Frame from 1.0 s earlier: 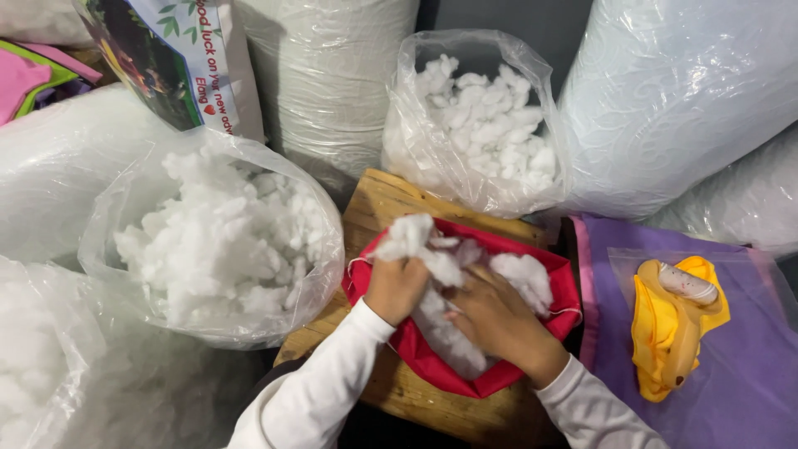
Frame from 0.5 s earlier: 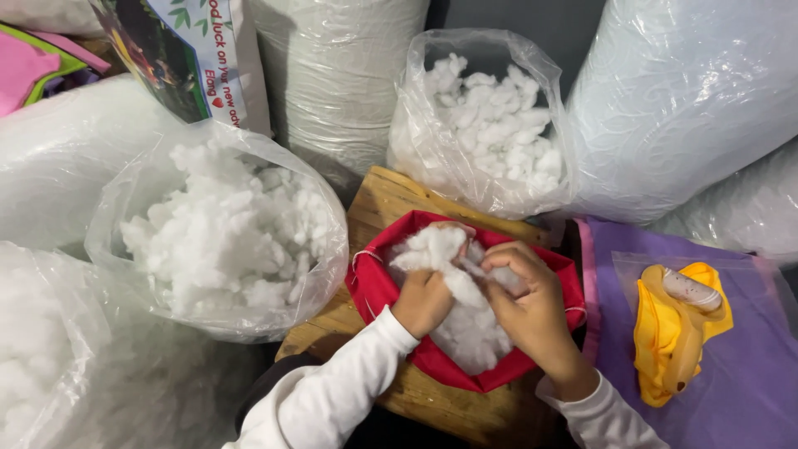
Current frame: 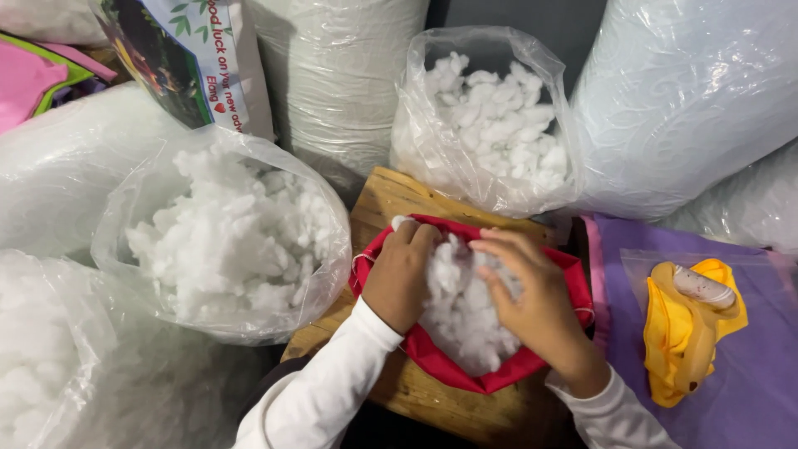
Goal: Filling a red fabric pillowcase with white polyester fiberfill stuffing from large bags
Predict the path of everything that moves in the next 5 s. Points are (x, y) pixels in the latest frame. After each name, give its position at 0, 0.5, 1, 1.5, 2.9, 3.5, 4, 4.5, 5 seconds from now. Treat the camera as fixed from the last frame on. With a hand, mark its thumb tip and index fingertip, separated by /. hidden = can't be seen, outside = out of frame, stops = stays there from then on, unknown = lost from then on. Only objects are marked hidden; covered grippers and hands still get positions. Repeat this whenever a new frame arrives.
white fiberfill clump: hidden hidden hidden hidden (238, 230) (240, 221) (403, 249) (452, 243) (492, 266)
left hand: (427, 271)/(435, 243) (401, 254)/(424, 210) (455, 313)/(456, 293) (453, 311)/(450, 237) (245, 258)/(224, 204) (239, 243)/(225, 178) (424, 259)/(396, 244) (452, 250)/(449, 247) (506, 295)/(513, 257)
right hand: (486, 271)/(472, 245) (467, 340)/(464, 345) (478, 337)/(474, 301) (474, 335)/(477, 270) (355, 331)/(346, 298) (273, 283)/(257, 217) (418, 279)/(404, 229) (532, 307)/(552, 295) (527, 273)/(561, 271)

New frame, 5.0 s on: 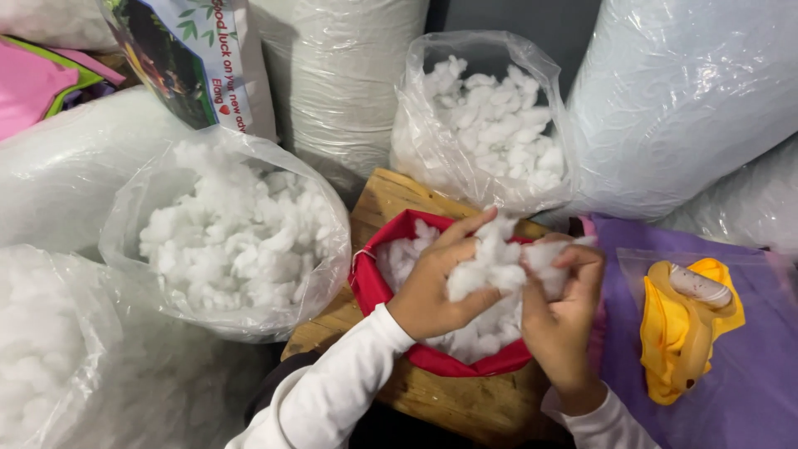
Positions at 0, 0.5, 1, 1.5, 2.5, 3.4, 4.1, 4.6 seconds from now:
white fiberfill clump: (491, 262) (481, 261) (423, 218) (433, 226) (452, 238) (401, 222) (423, 233) (465, 265)
left hand: (504, 289)/(511, 252) (486, 287)/(487, 260) (437, 233)/(431, 221) (445, 252)/(445, 241) (440, 257)/(440, 219) (409, 221)/(425, 223) (421, 243)/(425, 225) (482, 279)/(500, 220)
right hand: (526, 269)/(558, 266) (525, 263)/(549, 273) (494, 316)/(488, 289) (495, 303)/(509, 281) (476, 281)/(494, 257) (457, 260)/(487, 260) (477, 271)/(469, 261) (484, 285)/(483, 255)

